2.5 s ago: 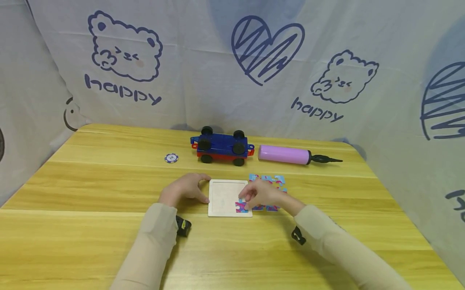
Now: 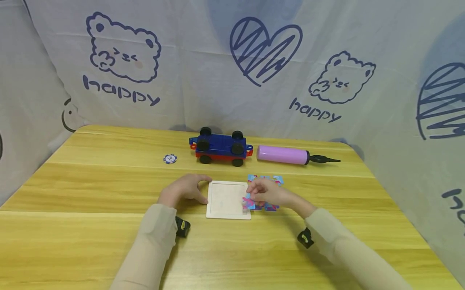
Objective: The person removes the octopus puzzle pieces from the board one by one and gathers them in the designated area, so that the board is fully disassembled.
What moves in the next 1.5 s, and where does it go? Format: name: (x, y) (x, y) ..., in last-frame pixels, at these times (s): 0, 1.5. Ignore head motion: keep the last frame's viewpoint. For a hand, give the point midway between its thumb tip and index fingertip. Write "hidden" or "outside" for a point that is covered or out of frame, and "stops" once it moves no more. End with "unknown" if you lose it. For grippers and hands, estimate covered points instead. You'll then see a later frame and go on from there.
pink and blue puzzle piece: (248, 203) (289, 204)
right hand: (247, 193) (283, 196)

